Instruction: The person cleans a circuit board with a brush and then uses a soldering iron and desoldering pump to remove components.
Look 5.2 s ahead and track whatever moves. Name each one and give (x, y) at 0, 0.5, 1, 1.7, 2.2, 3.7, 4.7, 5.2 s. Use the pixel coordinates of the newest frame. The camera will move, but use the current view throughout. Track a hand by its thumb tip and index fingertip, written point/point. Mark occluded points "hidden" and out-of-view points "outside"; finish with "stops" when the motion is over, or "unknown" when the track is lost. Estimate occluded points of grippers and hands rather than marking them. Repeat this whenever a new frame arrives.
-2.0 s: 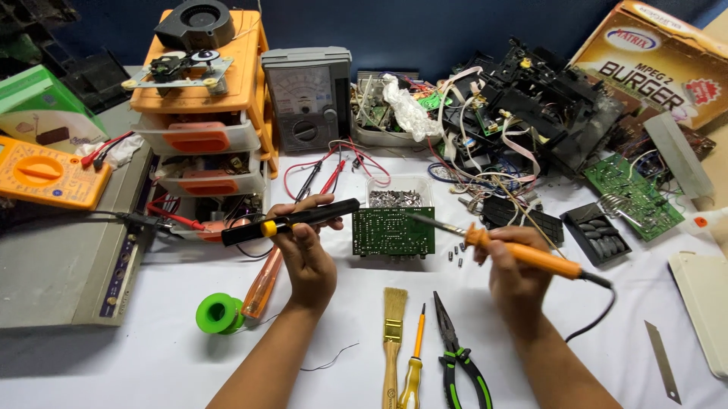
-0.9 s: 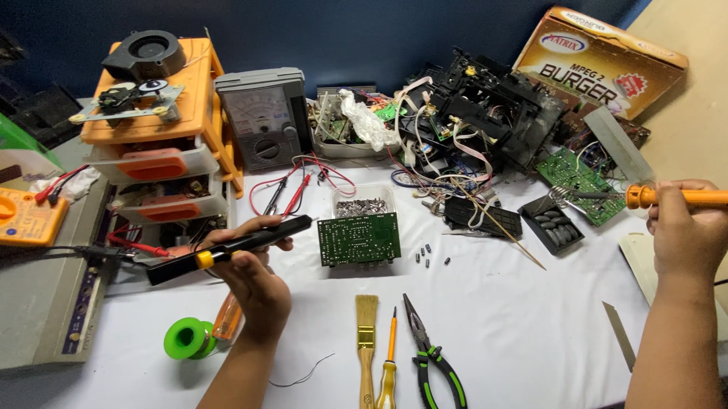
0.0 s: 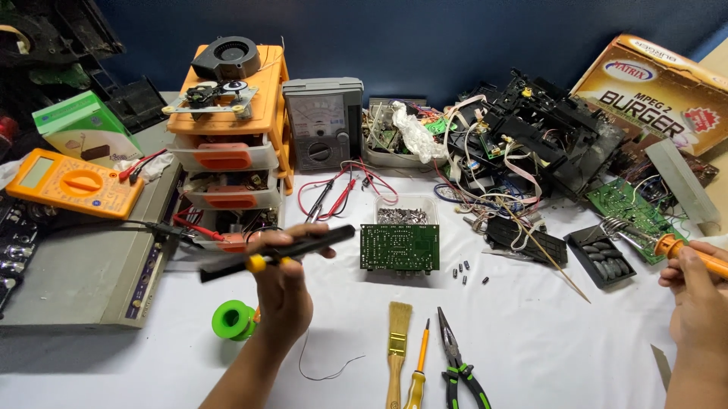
black and yellow desoldering pump: (279, 253) (337, 325) (333, 318) (329, 313) (329, 314) (335, 311) stops
small green circuit board: (399, 248) (399, 248) (398, 246) (416, 309) (444, 334) (530, 245) (509, 252) (513, 249)
clear plastic tub of solder scraps: (404, 214) (404, 214) (404, 214) (404, 214) (404, 214) (408, 194) (407, 182) (407, 182)
black blower fan: (226, 58) (226, 58) (226, 58) (226, 58) (226, 58) (226, 58) (226, 58) (226, 42)
left hand: (289, 267)/(288, 249) (325, 338)/(349, 322) (327, 343)/(346, 314) (322, 336)/(346, 307) (315, 334)/(338, 310) (385, 208)/(384, 214) (259, 27)/outside (243, 59)/(208, 1)
right hand: (687, 250)/(693, 241) (646, 319)/(671, 319) (423, 276)/(414, 216) (454, 306)/(446, 305) (489, 309)/(488, 318) (493, 274)/(562, 245) (484, 283)/(544, 246) (485, 283)/(547, 246)

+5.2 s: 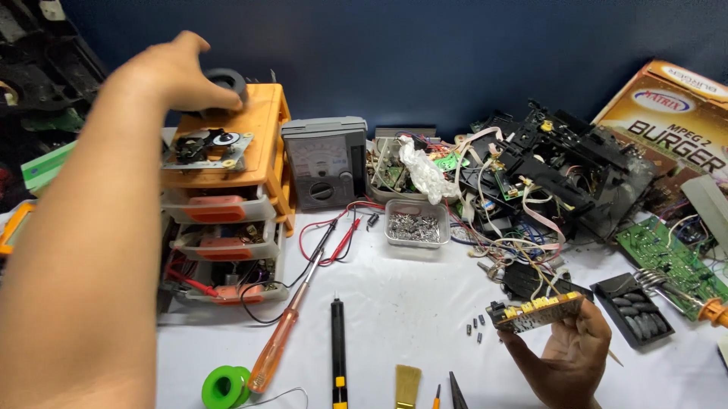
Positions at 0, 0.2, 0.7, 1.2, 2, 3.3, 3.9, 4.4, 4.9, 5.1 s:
black and yellow desoldering pump: (339, 361) (339, 361) (339, 361) (339, 361) (339, 361) (339, 361) (339, 361) (339, 361) (342, 366) (352, 377)
small green circuit board: (537, 312) (543, 311) (537, 298) (464, 304) (409, 302) (411, 306) stops
black blower fan: (221, 89) (202, 14) (411, 271) (405, 275) (402, 269) stops
left hand: (239, 105)/(203, 44) (221, 43)/(168, 14) (409, 300)/(430, 228) (397, 298)/(407, 247) (367, 308)/(368, 272) (373, 312)/(370, 278) (319, 311)/(331, 274) (261, 405)/(303, 369) (337, 380)/(336, 390) (350, 386)/(340, 395)
right hand: (505, 340)/(576, 306) (509, 339)/(581, 309) (510, 334)/(575, 294) (471, 350)/(488, 286) (432, 338)/(425, 274) (436, 340)/(427, 280) (438, 342)/(432, 272) (638, 353)/(633, 349) outside outside

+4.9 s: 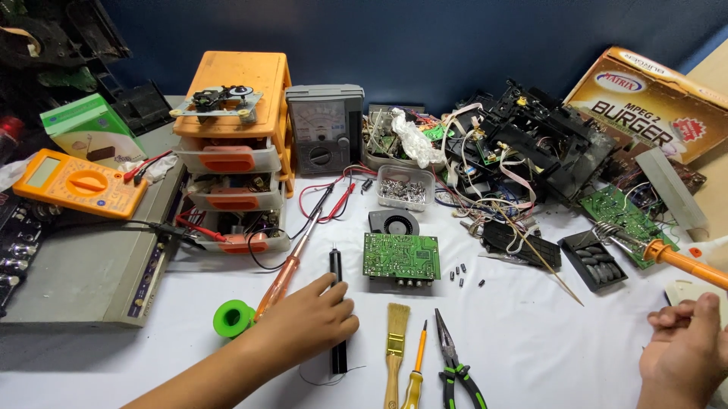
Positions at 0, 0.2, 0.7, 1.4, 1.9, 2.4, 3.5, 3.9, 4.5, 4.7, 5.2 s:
orange soldering iron: (678, 260) (678, 260) (709, 271) (620, 222) (501, 247) (484, 260) (479, 262) stops
black and yellow desoldering pump: (337, 311) (346, 315) (284, 193) (314, 213) (317, 225) (324, 229) (337, 232) (338, 232) (337, 232) (335, 231) (332, 216)
left hand: (334, 316)/(333, 324) (346, 313)/(338, 321) (306, 209)/(302, 196) (309, 220)/(311, 195) (320, 232)/(325, 219) (331, 239)/(336, 215) (338, 243)/(345, 219) (339, 243)/(346, 221) (341, 242)/(345, 220) (338, 243)/(343, 219) (340, 226)/(335, 197)
right hand: (711, 297)/(699, 303) (715, 284)/(693, 295) outside/(717, 275) (628, 228)/(625, 208) (493, 244)/(487, 238) (477, 259)/(470, 253) (473, 259)/(465, 255) stops

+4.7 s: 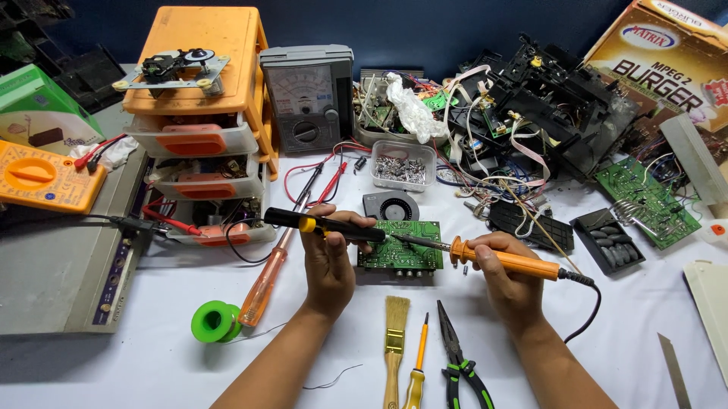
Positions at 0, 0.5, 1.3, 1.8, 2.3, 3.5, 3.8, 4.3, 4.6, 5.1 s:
orange soldering iron: (488, 257) (489, 257) (490, 259) (489, 259) (488, 259) (499, 256) (506, 253) stops
black and yellow desoldering pump: (325, 226) (322, 210) (323, 215) (328, 217) (334, 217) (329, 196) (333, 161) (356, 124) (357, 120) (344, 118)
left hand: (329, 240)/(335, 211) (330, 223)/(324, 186) (328, 227)/(327, 191) (332, 230)/(333, 195) (342, 229)/(342, 195) (337, 206)/(325, 168) (330, 158)/(342, 151) (326, 94)/(358, 115) (347, 102)/(360, 110) (350, 117)/(353, 104)
right hand: (483, 246)/(470, 246) (483, 247)/(469, 248) (485, 248)/(472, 248) (486, 248)/(472, 249) (485, 248)/(471, 249) (499, 244)/(482, 245) (509, 242)/(491, 243) (512, 242)/(496, 242) (509, 244)/(495, 242) (505, 245)/(489, 245)

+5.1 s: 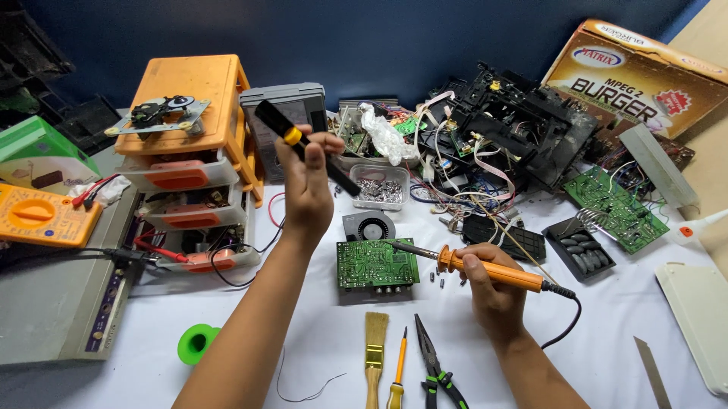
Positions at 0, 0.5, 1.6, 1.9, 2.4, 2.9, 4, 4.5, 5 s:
orange soldering iron: (473, 266) (460, 271) stops
black and yellow desoldering pump: (308, 149) (294, 232) (303, 245) stops
left hand: (312, 148)/(317, 136) (302, 240)/(306, 222) (309, 255)/(315, 231) stops
right hand: (471, 257)/(458, 258) (455, 260)/(446, 263) (454, 262)/(443, 266) (453, 260)/(442, 265) (453, 260)/(441, 265) (453, 261)/(441, 265) (450, 265)/(440, 268) (454, 263)/(442, 268) (453, 258)/(442, 268)

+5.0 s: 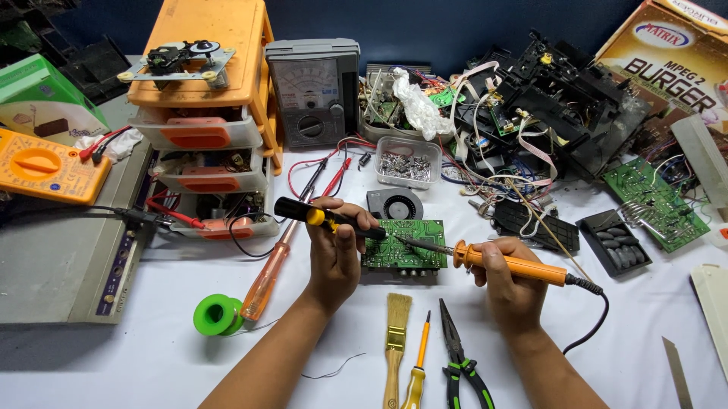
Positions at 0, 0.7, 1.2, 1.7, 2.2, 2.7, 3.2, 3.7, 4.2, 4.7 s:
orange soldering iron: (493, 261) (490, 263) (491, 263) (491, 263) (490, 264) (501, 259) (506, 260) stops
black and yellow desoldering pump: (330, 220) (330, 220) (329, 219) (337, 221) (342, 219) (330, 179) (379, 118) (374, 116) (356, 104) (360, 111)
left hand: (339, 230)/(343, 207) (344, 228)/(345, 208) (345, 228)/(345, 209) (351, 230)/(351, 204) (350, 228)/(357, 207) (339, 184)/(335, 155) (347, 83)/(380, 117) (368, 104)/(379, 113) (366, 96)/(368, 95) (324, 84)/(365, 111)
right hand: (490, 244)/(475, 253) (486, 250)/(475, 258) (488, 250)/(477, 257) (489, 249)/(478, 258) (490, 248)/(475, 253) (500, 244)/(483, 251) (505, 246)/(492, 253) stops

